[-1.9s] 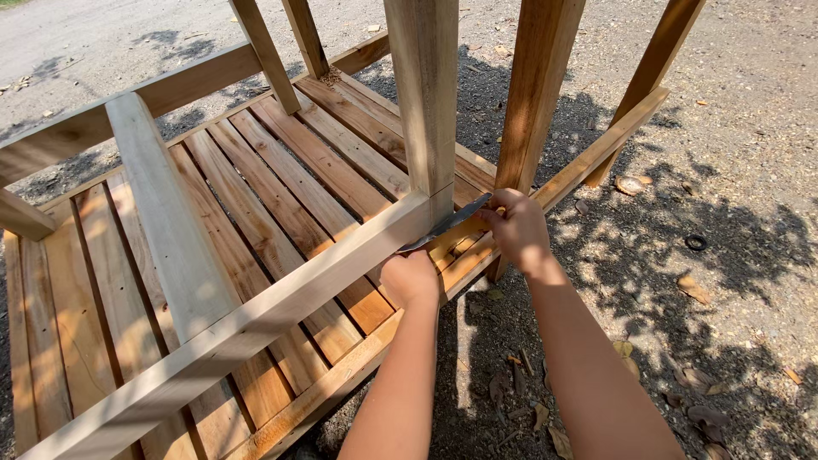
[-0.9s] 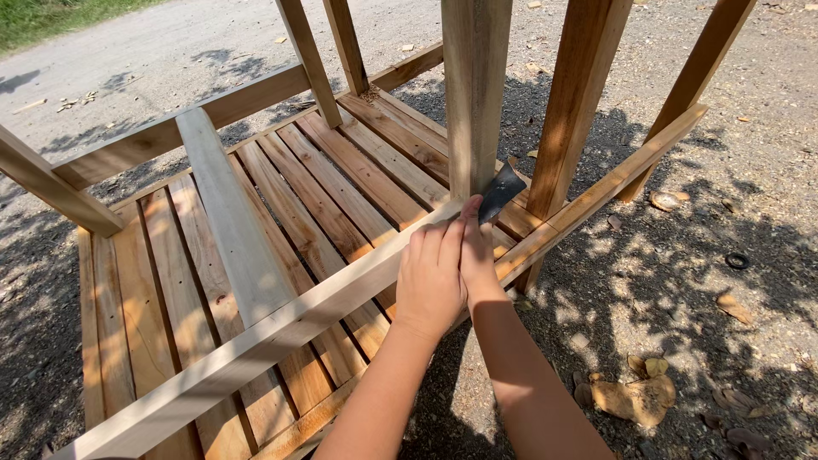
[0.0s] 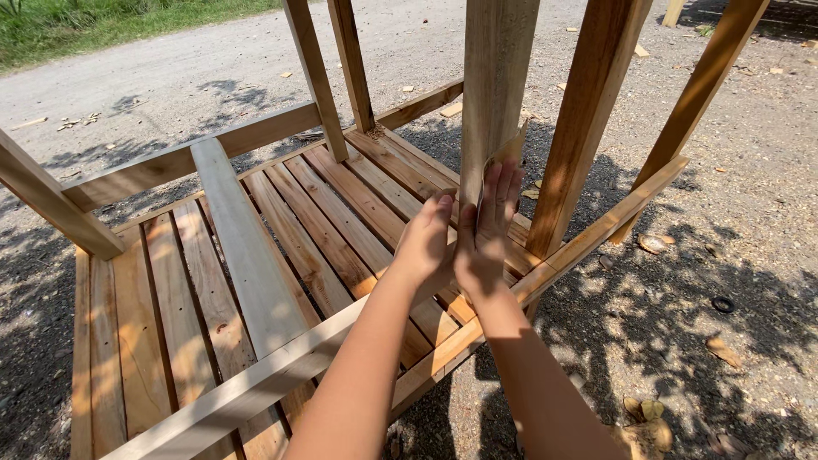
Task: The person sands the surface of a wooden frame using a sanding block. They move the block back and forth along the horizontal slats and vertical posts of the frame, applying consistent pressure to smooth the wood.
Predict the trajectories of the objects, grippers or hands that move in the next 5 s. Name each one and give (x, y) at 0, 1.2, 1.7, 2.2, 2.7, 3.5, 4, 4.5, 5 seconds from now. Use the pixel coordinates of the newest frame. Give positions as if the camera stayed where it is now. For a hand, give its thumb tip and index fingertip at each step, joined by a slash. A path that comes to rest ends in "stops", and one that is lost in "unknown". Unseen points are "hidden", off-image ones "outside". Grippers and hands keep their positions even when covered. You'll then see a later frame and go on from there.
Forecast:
sandpaper sheet, tan and black: (507, 153) (485, 143) (495, 181) (487, 136) (531, 108) (501, 243) (496, 254) (485, 251) (496, 212)
left hand: (448, 198)/(462, 195) (438, 193)/(462, 196) (436, 196)/(460, 196) (440, 194)/(462, 198) (440, 194)/(461, 196) (440, 193)/(460, 205) (442, 197)/(455, 209) (445, 198)/(453, 212) (457, 210)/(448, 206)
right hand: (468, 199)/(491, 161) (468, 187)/(491, 146) (468, 212)/(488, 174) (458, 151)/(521, 93) (510, 139)/(488, 142) (484, 259)/(473, 240) (484, 266)/(474, 248) (471, 247)/(484, 215) (475, 237)/(492, 200)

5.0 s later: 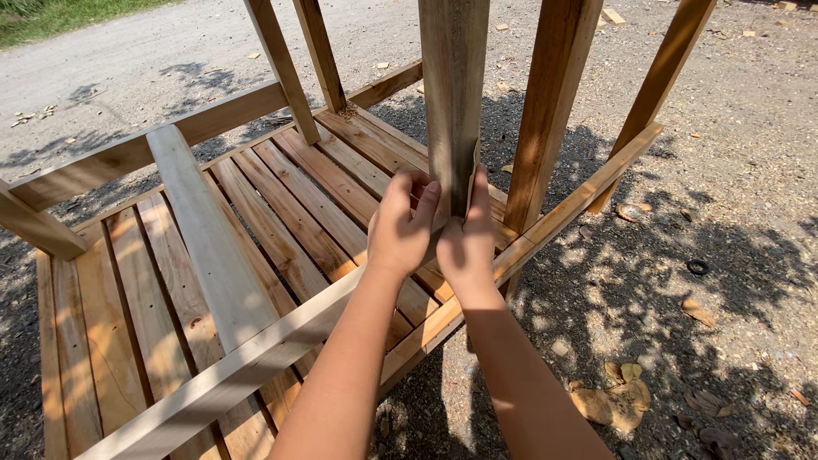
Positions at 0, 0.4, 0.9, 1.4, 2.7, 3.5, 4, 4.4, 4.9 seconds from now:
sandpaper sheet, tan and black: (472, 185) (461, 161) (455, 193) (460, 251) (483, 218) (483, 184) (474, 211) (456, 205) (451, 240)
right hand: (451, 213)/(466, 173) (438, 195)/(480, 155) (443, 225)/(478, 182) (448, 242)/(474, 205) (471, 248)/(476, 223) (465, 230)/(458, 204) (468, 248)/(466, 213) (453, 243)/(480, 194) (442, 256)/(470, 217)

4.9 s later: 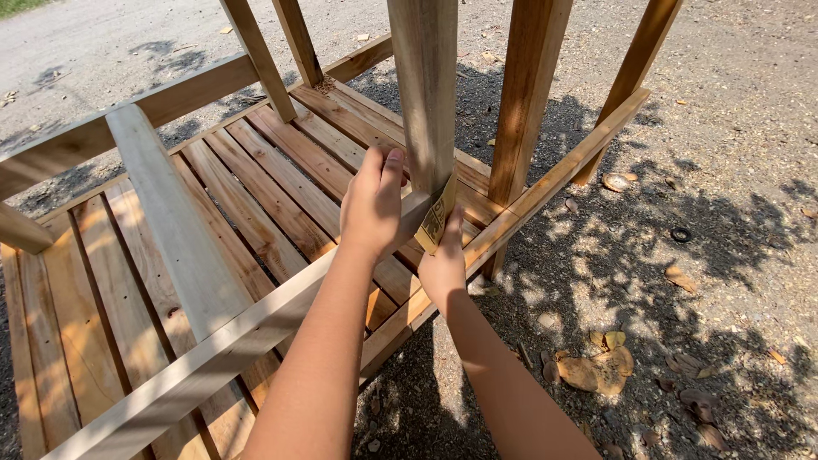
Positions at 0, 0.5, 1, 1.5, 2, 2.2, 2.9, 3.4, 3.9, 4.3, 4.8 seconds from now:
sandpaper sheet, tan and black: (436, 216) (475, 159) (466, 126) (467, 25) (441, 74) outside outside outside outside outside outside
left hand: (395, 152)/(397, 159) (398, 151)/(399, 151) (399, 126)/(401, 110) (379, 49)/(379, 33) (337, 20)/(338, 3) (313, 17)/outside outside outside outside outside outside
right hand: (428, 232)/(455, 191) (465, 151)/(447, 178) (458, 167)/(442, 145) (457, 104)/(440, 69) (426, 65)/(407, 55) (395, 8)/outside outside outside outside outside outside

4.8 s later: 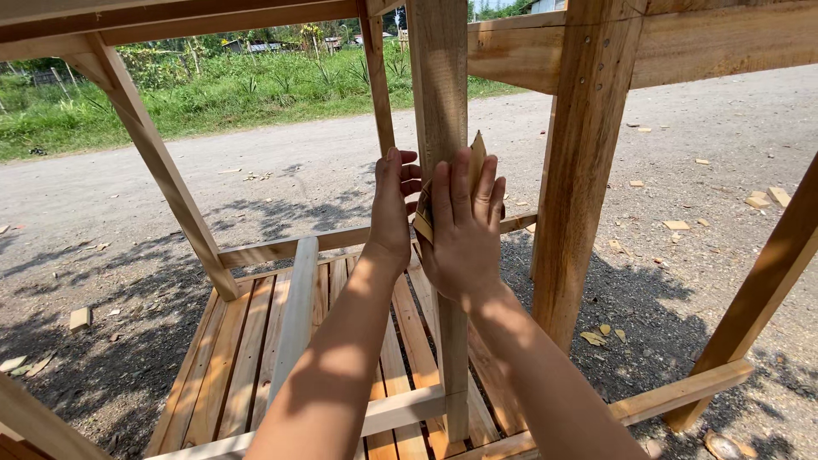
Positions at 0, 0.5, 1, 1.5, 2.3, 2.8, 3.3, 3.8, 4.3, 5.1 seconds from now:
sandpaper sheet, tan and black: (460, 181) (455, 192) (449, 197) (447, 198) (449, 146) (454, 143) (451, 184) (447, 196) (434, 144) (437, 229)
left hand: (391, 160)/(418, 162) (379, 189)/(406, 185) (401, 234)/(407, 199) (404, 247)/(408, 223) (441, 197)/(431, 143) (450, 189)/(446, 134) (453, 224)/(455, 175) (463, 212)/(421, 147) (443, 136)/(383, 148) (456, 223)/(403, 229)
right hand: (425, 218)/(447, 171) (407, 221)/(416, 173) (411, 242)/(403, 205) (425, 261)/(451, 208) (457, 209)/(450, 146) (457, 216)/(462, 147) (450, 231)/(460, 173) (457, 263)/(465, 187) (462, 135)/(493, 135) (460, 222)/(484, 218)

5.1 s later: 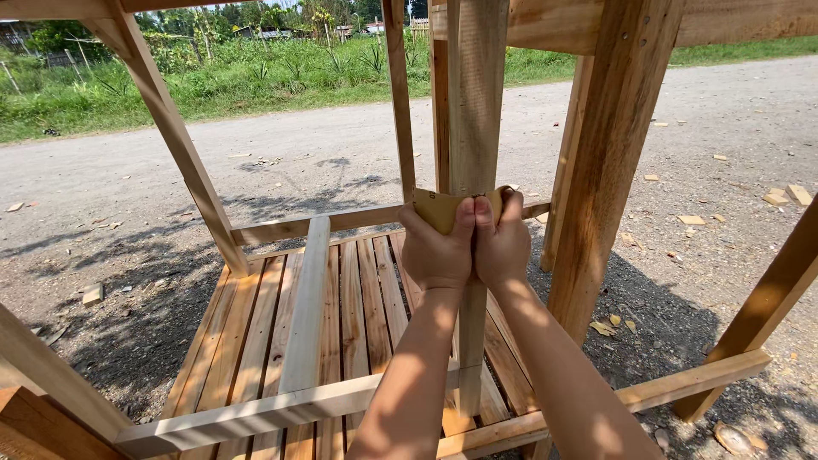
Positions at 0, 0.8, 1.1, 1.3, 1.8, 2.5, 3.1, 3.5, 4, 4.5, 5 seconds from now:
sandpaper sheet, tan and black: (454, 210) (453, 297) (458, 232) (458, 310) (460, 327) (465, 283) (463, 268) (464, 280) (464, 279) (463, 269) (459, 286)
left hand: (475, 202)/(418, 209) (481, 286)/(429, 278) (479, 238)/(429, 234) (484, 305)/(433, 290) (487, 322)/(439, 304) (486, 279)/(440, 275) (487, 271)/(442, 264) (488, 275)/(441, 263) (482, 278)/(437, 259) (476, 269)/(434, 251) (476, 286)/(431, 267)
right hand: (479, 202)/(502, 200) (482, 286)/(493, 283) (495, 231)/(503, 229) (487, 306)/(494, 294) (491, 322)/(488, 312) (500, 280)/(498, 269) (502, 267)/(492, 261) (498, 273)/(492, 263) (493, 276)/(490, 256) (495, 271)/(501, 243) (488, 281)/(495, 262)

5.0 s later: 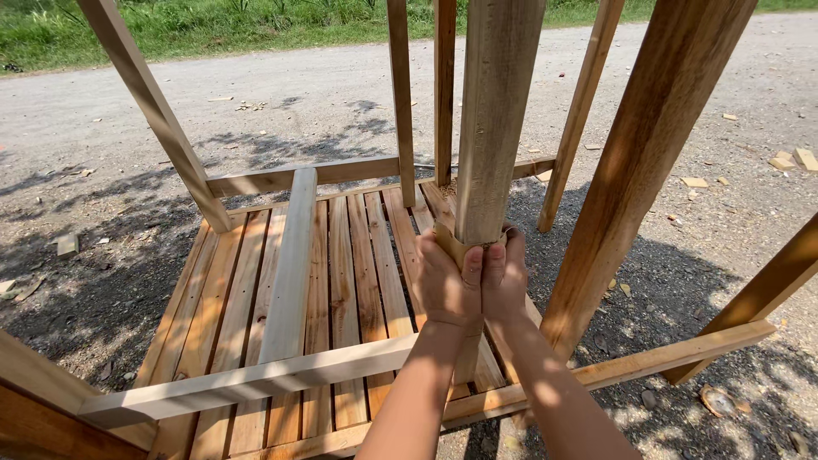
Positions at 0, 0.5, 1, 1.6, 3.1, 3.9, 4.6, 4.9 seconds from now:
sandpaper sheet, tan and black: (460, 248) (454, 282) (452, 288) (452, 290) (461, 165) (458, 269) (454, 293) (461, 163)
left hand: (481, 248)/(430, 226) (485, 275)/(427, 261) (481, 279)/(428, 273) (481, 286)/(428, 268) (489, 177)/(424, 175) (485, 271)/(427, 250) (492, 287)/(431, 273) (489, 179)/(422, 172)
right hand: (494, 243)/(500, 221) (485, 272)/(502, 249) (478, 274)/(500, 256) (478, 285)/(494, 263) (509, 176)/(530, 159) (493, 262)/(505, 239) (486, 285)/(497, 264) (510, 174)/(520, 159)

